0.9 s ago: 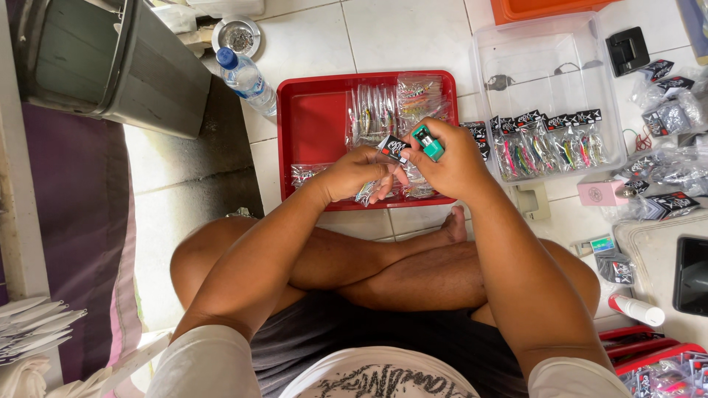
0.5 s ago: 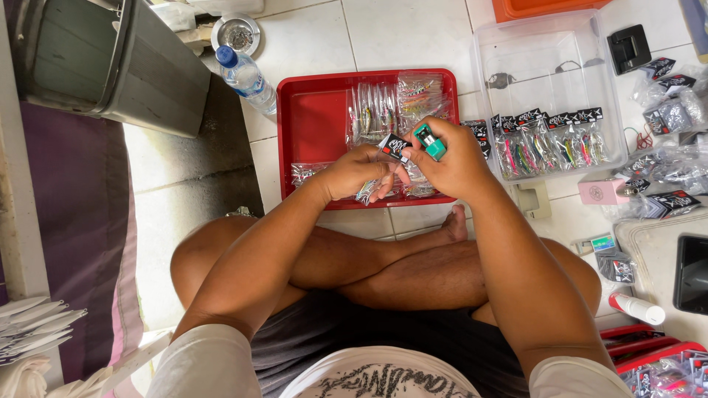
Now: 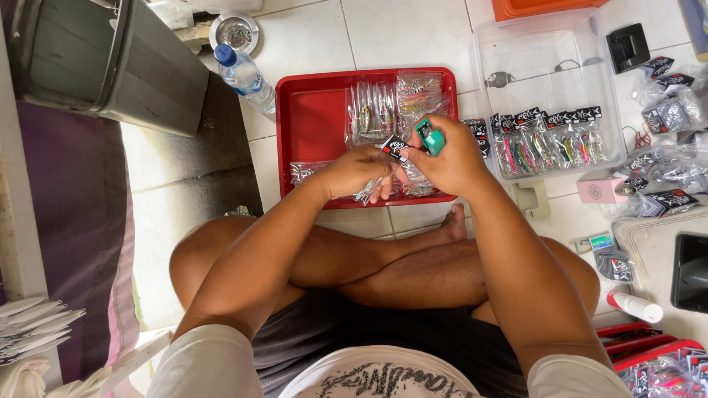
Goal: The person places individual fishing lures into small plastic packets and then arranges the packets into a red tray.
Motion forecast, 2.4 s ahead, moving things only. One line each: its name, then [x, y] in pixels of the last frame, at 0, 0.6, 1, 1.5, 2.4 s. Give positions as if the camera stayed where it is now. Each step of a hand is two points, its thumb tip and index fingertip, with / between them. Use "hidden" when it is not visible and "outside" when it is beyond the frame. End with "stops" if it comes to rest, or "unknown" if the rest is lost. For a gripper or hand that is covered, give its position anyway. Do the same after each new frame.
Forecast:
left hand: [393, 170]/[404, 181] [385, 151]/[391, 162] [381, 154]/[387, 162] [386, 156]/[392, 158] [390, 155]/[399, 141]

